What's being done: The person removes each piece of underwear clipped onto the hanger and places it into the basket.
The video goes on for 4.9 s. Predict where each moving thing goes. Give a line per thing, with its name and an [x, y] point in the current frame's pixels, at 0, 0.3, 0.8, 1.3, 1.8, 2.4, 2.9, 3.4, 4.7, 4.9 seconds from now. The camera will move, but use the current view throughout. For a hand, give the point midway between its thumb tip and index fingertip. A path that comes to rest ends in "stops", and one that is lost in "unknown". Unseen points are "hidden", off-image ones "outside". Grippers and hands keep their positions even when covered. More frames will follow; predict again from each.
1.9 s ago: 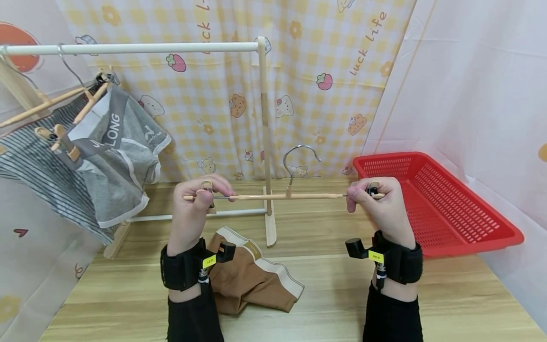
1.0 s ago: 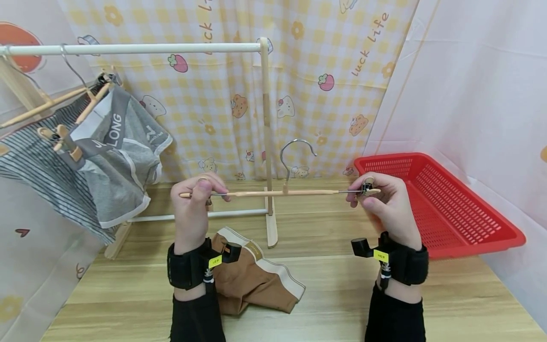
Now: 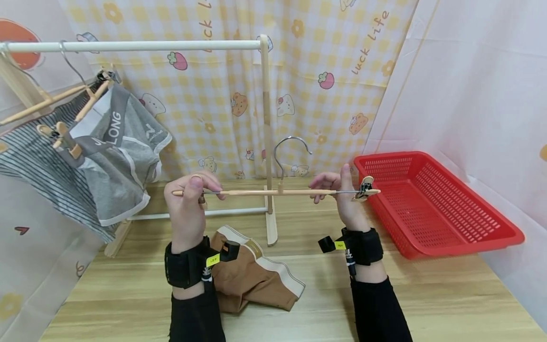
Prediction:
brown underwear with white waistband: [254, 274] [254, 274] [254, 274] [254, 274] [252, 281] [251, 282] [251, 283] [272, 252] [291, 236] [291, 236]
right hand: [324, 177] [313, 180] [309, 181] [250, 222] [233, 263] [237, 267] [242, 270] [269, 238] [294, 212] [294, 212]

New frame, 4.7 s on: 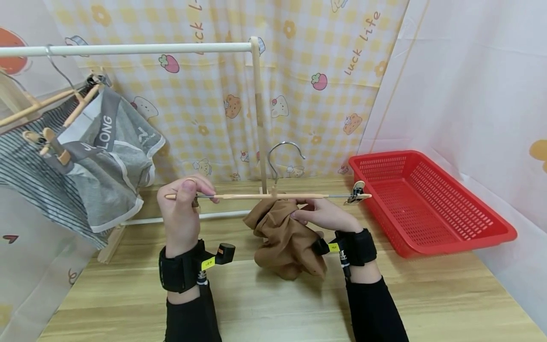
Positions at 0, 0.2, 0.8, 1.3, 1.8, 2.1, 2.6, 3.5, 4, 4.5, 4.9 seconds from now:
brown underwear with white waistband: [285, 238] [285, 239] [290, 232] [298, 226] [302, 223] [304, 218] [320, 209] [378, 175] [402, 173] [409, 179] [422, 223]
right hand: [289, 214] [289, 214] [296, 205] [305, 203] [310, 201] [314, 197] [333, 185] [399, 161] [431, 167] [433, 170] [427, 169]

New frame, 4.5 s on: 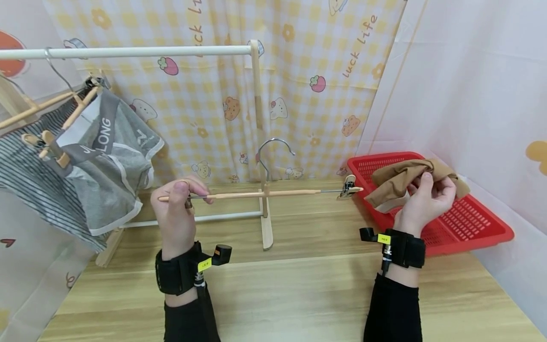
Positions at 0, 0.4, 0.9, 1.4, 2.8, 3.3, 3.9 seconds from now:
wooden clip hanger: [266, 194] [266, 193] [267, 193] [266, 192] hidden [170, 108] [188, 102]
brown underwear with white waistband: [408, 180] [420, 224] stops
right hand: [431, 171] [425, 170] [407, 165] [350, 169] [248, 148] [253, 150] [253, 150]

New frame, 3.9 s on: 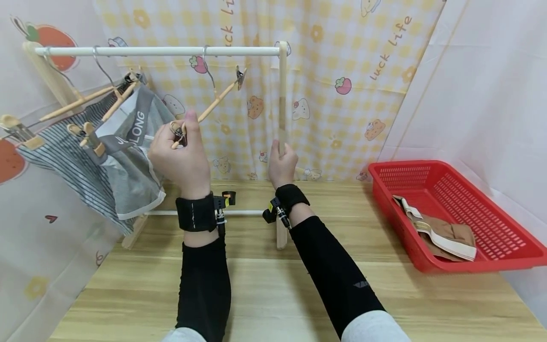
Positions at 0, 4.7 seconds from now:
left hand: [187, 117] [50, 113]

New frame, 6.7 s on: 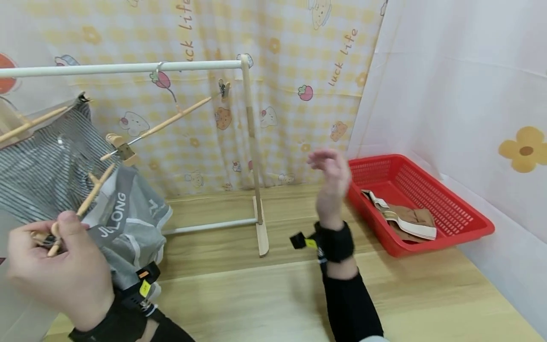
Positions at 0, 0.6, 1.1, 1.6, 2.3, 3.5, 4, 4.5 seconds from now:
wooden clip hanger: [96, 190] [154, 202] [187, 196] [212, 200] [247, 179] [259, 188] [258, 188] [272, 185]
gray lettered underwear: [128, 226] [171, 245] [186, 241] [210, 244] [244, 233] [258, 234] [257, 234] [270, 232]
left hand: [46, 224] [107, 210] [129, 213] [118, 227] [160, 179] [170, 188] [169, 186] [201, 190]
right hand: [315, 154] [346, 175] [320, 173] [296, 170] [322, 167] [338, 177] [341, 177] [344, 177]

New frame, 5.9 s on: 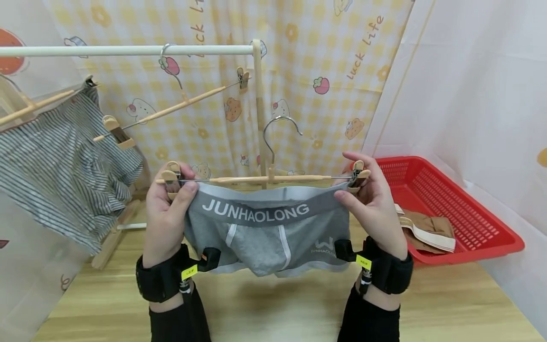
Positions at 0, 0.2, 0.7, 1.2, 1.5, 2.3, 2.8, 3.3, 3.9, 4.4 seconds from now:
wooden clip hanger: [271, 179] [275, 178] [273, 180] [274, 186] [268, 188] [273, 190] stops
left hand: [190, 179] [193, 181] [176, 183] [167, 185] [159, 186] [163, 189] [164, 188] [165, 186] [179, 181] [176, 186]
right hand: [339, 173] [338, 170] [352, 165] [355, 174] [351, 177] [357, 179] [357, 177] [355, 174] [356, 181] [359, 179]

